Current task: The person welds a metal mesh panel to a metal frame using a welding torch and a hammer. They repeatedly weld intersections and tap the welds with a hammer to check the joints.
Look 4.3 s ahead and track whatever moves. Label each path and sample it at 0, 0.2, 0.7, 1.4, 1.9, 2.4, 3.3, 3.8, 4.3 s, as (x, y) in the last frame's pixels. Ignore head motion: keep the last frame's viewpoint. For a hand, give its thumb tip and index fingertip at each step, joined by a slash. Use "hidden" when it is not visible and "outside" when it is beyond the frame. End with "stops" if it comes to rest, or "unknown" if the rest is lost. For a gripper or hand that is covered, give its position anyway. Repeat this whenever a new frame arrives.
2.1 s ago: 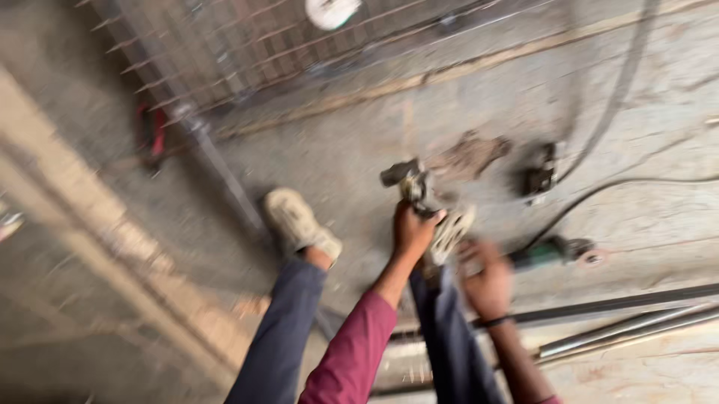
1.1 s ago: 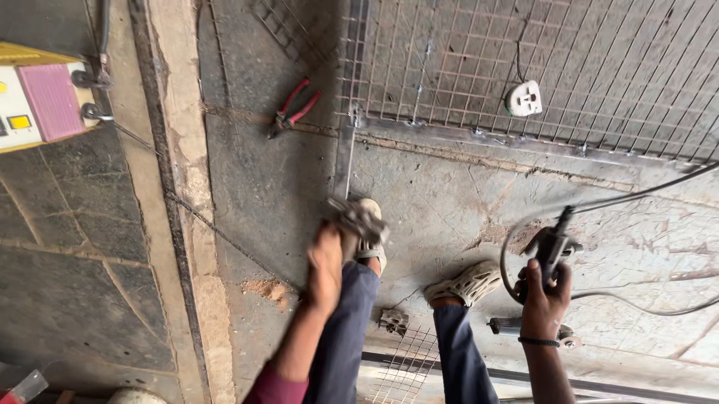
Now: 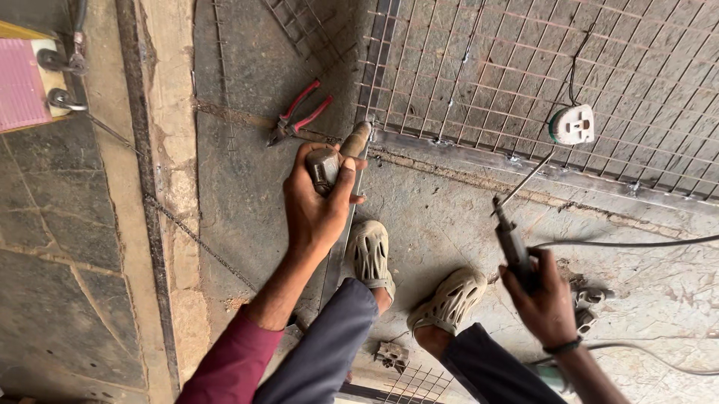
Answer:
wooden-handled hammer: (338, 159) (346, 155) (334, 145) (357, 128) (363, 128) (362, 129) (355, 127) (353, 121) hidden
black welding electrode holder: (516, 252) (522, 228) (520, 185) (466, 225) (470, 210) (462, 200) (461, 199) (454, 193) hidden
left hand: (350, 161)/(342, 148) (360, 163)/(350, 150) (353, 144)/(346, 145) (375, 139)/(363, 136) (379, 139)/(366, 139) (377, 138)/(367, 140) (371, 138)/(360, 139) (363, 137)/(357, 130) (367, 133)/(364, 108)
right hand: (505, 268)/(525, 252) (511, 248)/(529, 234) (528, 211)/(531, 171) (463, 237)/(453, 208) (468, 231)/(453, 201) (467, 210)/(441, 195) (459, 215)/(440, 191) (453, 211)/(439, 175) unknown

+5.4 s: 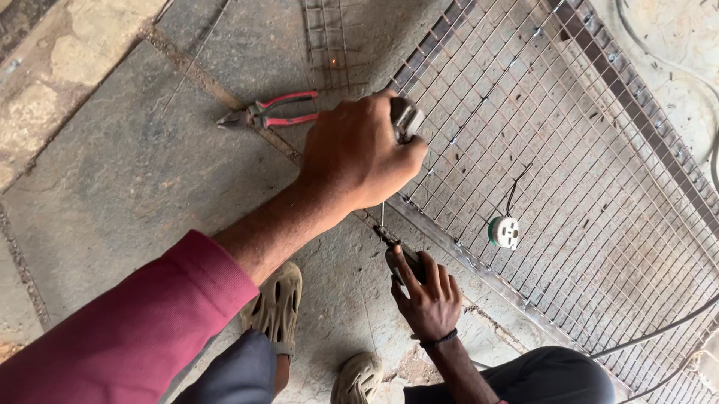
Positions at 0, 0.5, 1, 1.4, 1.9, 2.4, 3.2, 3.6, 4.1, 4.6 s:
wooden-handled hammer: (404, 121) (410, 122) (415, 119) (416, 117) (417, 116) (415, 117) (410, 110) stops
black welding electrode holder: (403, 261) (405, 262) (407, 260) (408, 259) (419, 256) (413, 261) (413, 257) (424, 254) (412, 256) (413, 257)
left hand: (410, 140)/(394, 137) (413, 141)/(395, 139) (416, 139)/(400, 135) (417, 137)/(400, 133) (420, 137)/(401, 129) (418, 135)/(399, 129) (412, 130)/(395, 125) (412, 129)/(395, 127) (411, 129)/(393, 123) (413, 126)/(393, 118)
right hand: (397, 279)/(398, 247) (393, 282)/(409, 246) (400, 275)/(399, 247) (403, 274)/(401, 246) (404, 278)/(431, 238) (404, 273)/(406, 244) (403, 276)/(416, 242) (416, 274)/(436, 234) (404, 272)/(407, 243) (406, 272)/(409, 243)

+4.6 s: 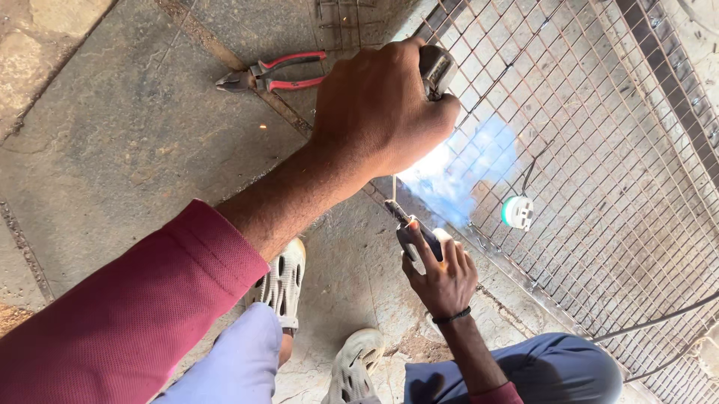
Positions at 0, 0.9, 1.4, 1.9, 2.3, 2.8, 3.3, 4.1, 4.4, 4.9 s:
black welding electrode holder: (417, 238) (415, 240) (417, 239) (415, 239) (415, 239) (414, 237) (410, 236) (410, 233) (411, 235) (403, 232)
right hand: (408, 253)/(415, 224) (405, 256)/(413, 224) (405, 253)/(414, 222) (404, 256)/(413, 224) (404, 256)/(412, 222) (402, 253)/(414, 220) (397, 253)/(410, 218) (396, 250)/(408, 215) (393, 251)/(414, 217) (383, 253)/(417, 213)

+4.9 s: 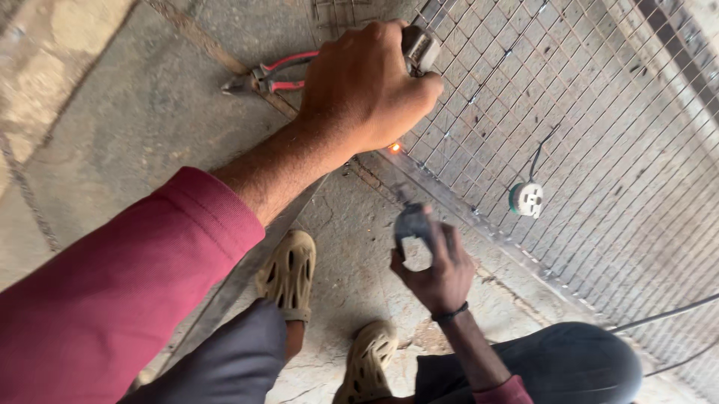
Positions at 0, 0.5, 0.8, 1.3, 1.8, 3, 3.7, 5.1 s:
wooden-handled hammer: (419, 53) (413, 31) (396, 7) (423, 32) (427, 32) (425, 23) (431, 18) (429, 15)
black welding electrode holder: (416, 228) (462, 222) (455, 218) (405, 208) (399, 204) stops
left hand: (419, 80)/(401, 78) (422, 58)/(410, 57) (409, 35)/(397, 37) (427, 59)/(406, 59) (430, 59)/(408, 53) (429, 49)/(409, 45) (436, 47)/(414, 28) (427, 44)/(405, 36)
right hand: (398, 251)/(427, 208) (422, 237)/(490, 193) (416, 242)/(479, 194) (391, 228)/(398, 191) (390, 221)/(387, 188) (393, 211)/(382, 188) (391, 213)/(381, 189) (384, 219)/(381, 188)

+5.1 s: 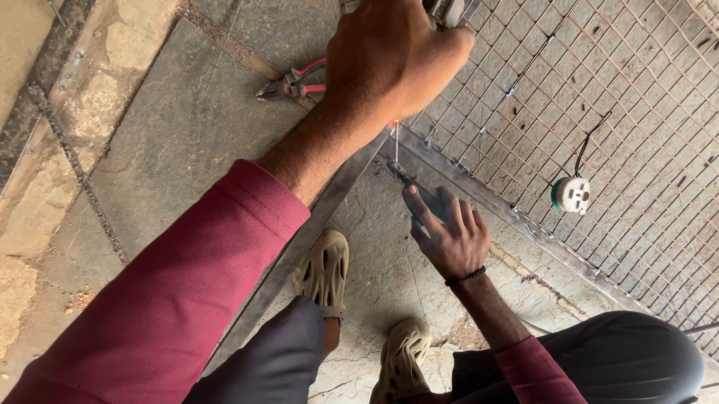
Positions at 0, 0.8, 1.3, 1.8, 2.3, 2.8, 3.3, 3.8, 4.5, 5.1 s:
black welding electrode holder: (426, 203) (424, 205) (423, 202) (424, 203) (425, 201) (427, 198) (421, 201) (422, 199) (437, 240) (459, 260)
left hand: (445, 42)/(423, 37) (448, 37)/(426, 41) (440, 37)/(417, 43) (444, 33)/(423, 39) (438, 38)/(414, 57) (441, 34)/(418, 44) (439, 35)/(415, 48) (440, 31)/(416, 36) (454, 34)/(425, 41) (460, 50)/(435, 66)
right hand: (415, 219)/(410, 188) (412, 216)/(409, 193) (415, 213)/(409, 186) (410, 216)/(413, 185) (412, 214)/(414, 182) (412, 210)/(417, 177) (407, 218)/(414, 183) (410, 215)/(413, 180) (423, 259)/(436, 224) (432, 284)/(476, 233)

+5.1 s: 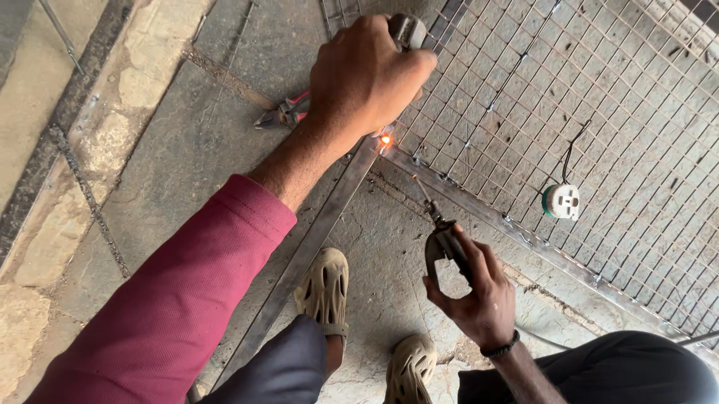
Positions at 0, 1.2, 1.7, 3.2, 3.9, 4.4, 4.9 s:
wooden-handled hammer: (407, 35) (396, 48) (340, 104) (336, 60) (346, 165) (324, 153) (323, 157)
left hand: (414, 62)/(396, 77) (405, 66)/(391, 80) (348, 89)/(351, 100) (358, 104)/(348, 112) (352, 180)/(338, 185) (340, 171)/(330, 180) (334, 174)/(328, 187)
right hand: (426, 280)/(459, 225) (422, 277)/(461, 219) (415, 277)/(462, 221) (413, 278)/(465, 223) (414, 276)/(468, 222) (411, 275)/(466, 221) (408, 279)/(462, 225)

